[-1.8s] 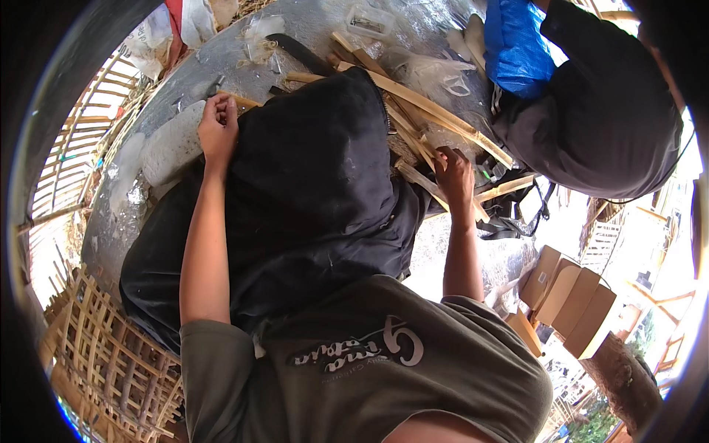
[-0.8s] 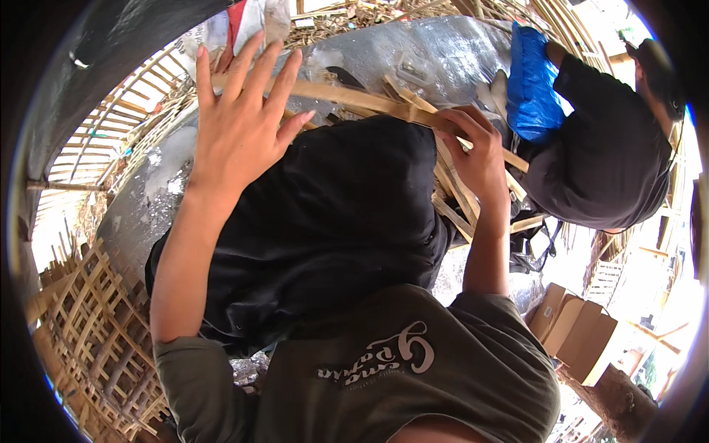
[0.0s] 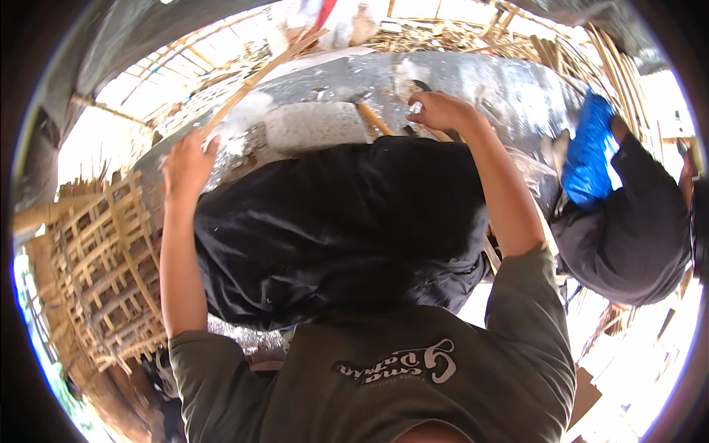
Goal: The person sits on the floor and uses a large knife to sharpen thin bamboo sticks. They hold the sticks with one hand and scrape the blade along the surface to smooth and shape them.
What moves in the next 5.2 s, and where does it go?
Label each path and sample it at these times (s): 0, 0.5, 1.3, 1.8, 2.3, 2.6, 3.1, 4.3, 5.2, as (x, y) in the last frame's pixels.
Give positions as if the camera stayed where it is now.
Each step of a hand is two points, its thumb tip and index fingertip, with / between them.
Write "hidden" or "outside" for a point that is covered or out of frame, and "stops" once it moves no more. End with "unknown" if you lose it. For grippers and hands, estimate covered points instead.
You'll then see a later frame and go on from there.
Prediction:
bamboo strip with a node: (249, 84) (242, 92) (255, 69) (209, 127) (178, 128) (174, 126) (169, 107) (147, 129) (174, 123)
hammer with a wooden handle: (377, 121) (376, 119) (376, 115) (378, 114) (375, 115) (376, 115) (376, 115) (397, 128) (361, 27)
left hand: (213, 139)/(196, 136) (198, 169)/(198, 147) (232, 149)/(225, 130) (161, 167)/(162, 162) (127, 148)/(118, 142) (112, 140)/(103, 135) (100, 102)/(96, 91) (88, 123)/(120, 97) (102, 86)/(133, 77)
right hand: (411, 116)/(415, 103) (391, 128)/(391, 119) (392, 133)/(392, 125) (393, 134)/(393, 125) (389, 133)/(389, 126) (392, 134)/(390, 128) (390, 134)/(389, 127) (400, 136)/(403, 126) (366, 28)/(368, 43)

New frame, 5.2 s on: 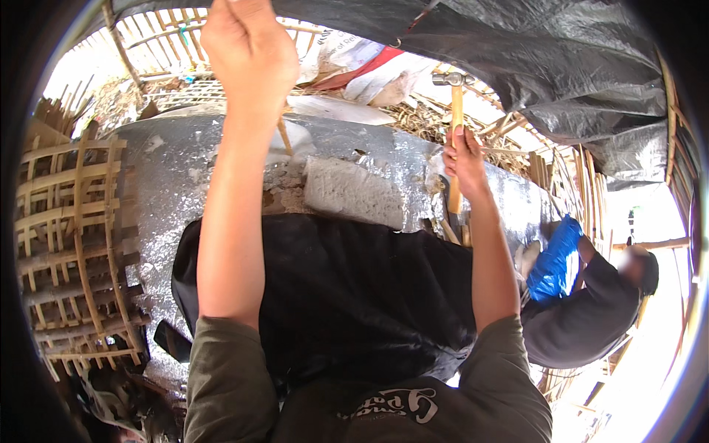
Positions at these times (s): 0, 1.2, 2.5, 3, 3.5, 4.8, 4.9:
bamboo strip with a node: (282, 131) (265, 89) (249, 94) (250, 94) (257, 94) (247, 100) (245, 102)
hammer with a wooden handle: (458, 127) (332, 129) (390, 89) (326, 112) (333, 127) (347, 127) (305, 144)
left hand: outside/(259, 15) outside outside/(212, 2) outside/(197, 14) (184, 0)/(213, 20) outside outside
right hand: (456, 128)/(448, 141) (327, 147)/(339, 151) (382, 87)/(367, 107) (319, 132)/(328, 138) (330, 140)/(337, 148) (331, 146)/(337, 153) (304, 159)/(315, 160)

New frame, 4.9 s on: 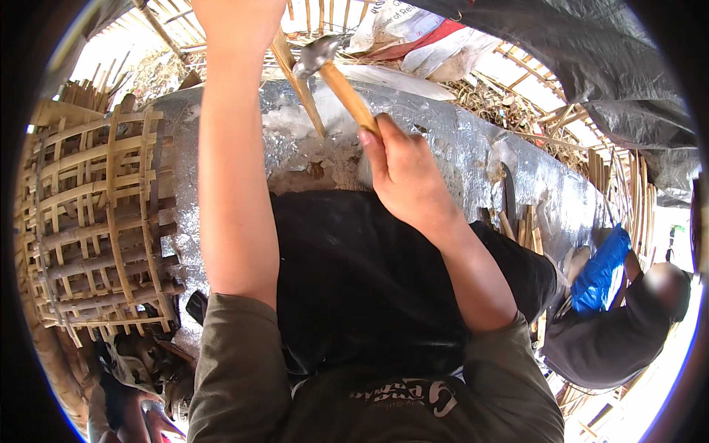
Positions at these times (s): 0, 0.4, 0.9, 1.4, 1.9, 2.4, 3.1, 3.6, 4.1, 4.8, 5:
bamboo strip with a node: (289, 66) (279, 71) (283, 78) (169, 70) (181, 67) (164, 87) (162, 89) (160, 91) (157, 90) (165, 77) (172, 71)
hammer with a wooden handle: (363, 116) (381, 103) (408, 98) (424, 110) (330, 7) (265, 48) (244, 73) (244, 89) (283, 78) (577, 213) (593, 256)
right hand: (361, 134)/(374, 136) (376, 124)/(387, 130) (387, 115)/(393, 122) (417, 135)/(426, 148) (313, 38)/(318, 59) (253, 72)/(269, 77) (232, 94)/(248, 92) (240, 99)/(259, 101) (279, 90)/(292, 97) (573, 222)/(561, 230) (587, 262)/(577, 269)

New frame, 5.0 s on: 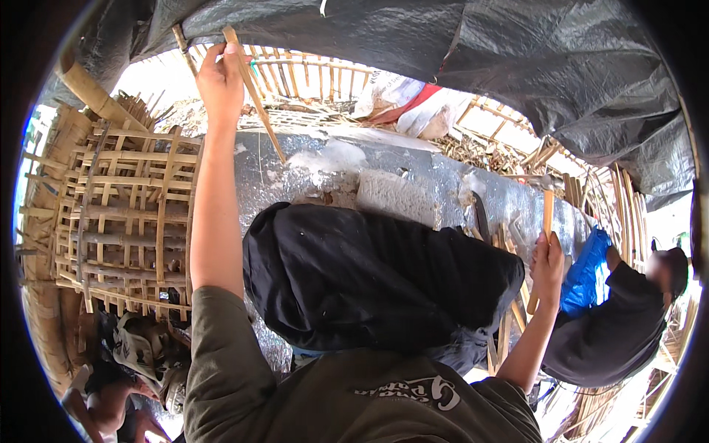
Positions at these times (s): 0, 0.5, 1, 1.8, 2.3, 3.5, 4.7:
bamboo strip with a node: (258, 104) (252, 104) (254, 104) (255, 115) (264, 115) (341, 146) (246, 188)
hammer with a wooden handle: (547, 230) (545, 271) hidden hidden hidden hidden hidden
left hand: (232, 44)/(237, 48) (220, 44)/(208, 41) (230, 34)/(210, 40) (232, 40)/(205, 34) (236, 35)/(217, 25) (229, 82)/(228, 76) (187, 259)/(187, 255)
right hand: (541, 236)/(536, 246) (539, 274)/(537, 282) (500, 297)/(503, 293) (495, 299)/(492, 298) (497, 293)/(495, 293) (493, 299)/(492, 298) (492, 303)/(493, 302)

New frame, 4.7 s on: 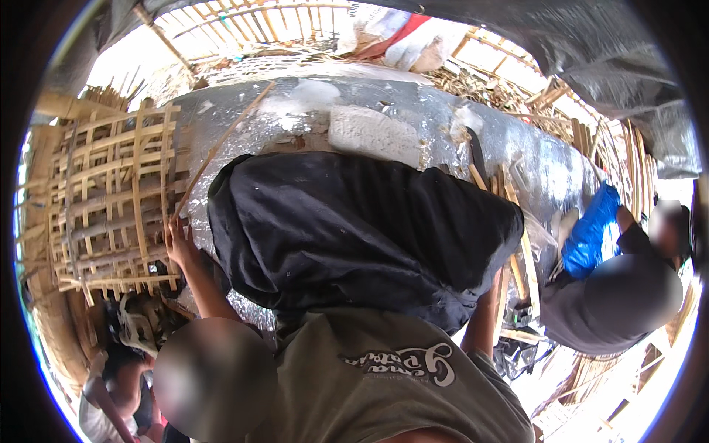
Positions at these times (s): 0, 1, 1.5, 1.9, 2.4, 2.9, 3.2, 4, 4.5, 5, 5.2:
bamboo strip with a node: (222, 142) (255, 114) stops
pale flat bamboo strip: hidden hidden hidden hidden (507, 260) (511, 260) (517, 255) (529, 202) (434, 144) (287, 99) (215, 109)
left hand: (168, 226)/(168, 222) (250, 123)/(244, 110) (270, 135)/(265, 124) (212, 142)/(203, 142) (190, 199)/(189, 199) (181, 212)/(175, 214) (185, 180)/(175, 180) (226, 157)/(216, 147) (444, 202)/(479, 171) (267, 115)/(268, 99) (200, 147)/(194, 143)
right hand: (489, 257)/(490, 255) (518, 264)/(531, 254) (496, 254)/(505, 246) (507, 261)/(516, 252) (507, 268)/(513, 257) (513, 269)/(518, 263) (516, 270)/(519, 264) (526, 260)/(528, 254) (513, 227)/(519, 208) (530, 208)/(553, 186) (539, 228)/(555, 213)

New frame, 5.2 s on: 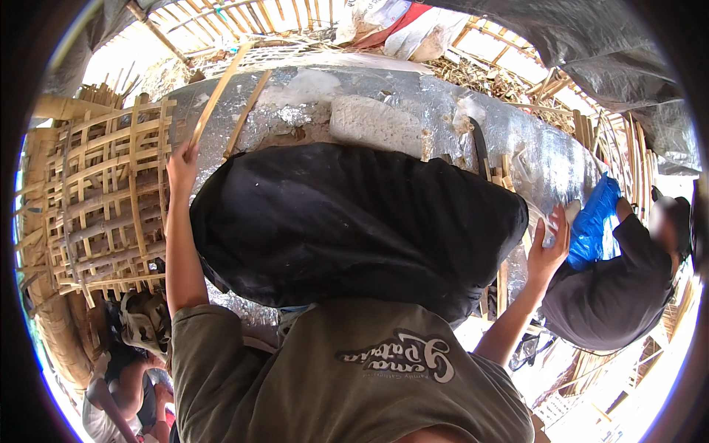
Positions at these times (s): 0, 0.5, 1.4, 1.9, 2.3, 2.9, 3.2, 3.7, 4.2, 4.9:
pale flat bamboo strip: (211, 107) (217, 149) (218, 158) stops
bamboo strip with dark patches: hidden hidden (502, 268) (513, 256) (552, 212) (464, 134) (424, 139) (420, 146) (415, 158) (423, 176)
left hand: (197, 146)/(192, 142) (205, 184)/(196, 177) (196, 177)/(186, 170) (190, 175)/(179, 168) (177, 142)/(162, 128) (458, 184)/(452, 157) (445, 165)/(449, 160) (434, 180)/(441, 176) (426, 184)/(435, 185) (424, 198)/(427, 202)
right hand: (543, 219)/(559, 204) (514, 256)/(520, 253) (499, 262)/(507, 258) (516, 261)/(515, 262) (544, 248)/(532, 246) (499, 203)/(514, 187) (467, 203)/(485, 185) (469, 206)/(474, 194) (462, 208)/(464, 204) (513, 190)/(517, 187)

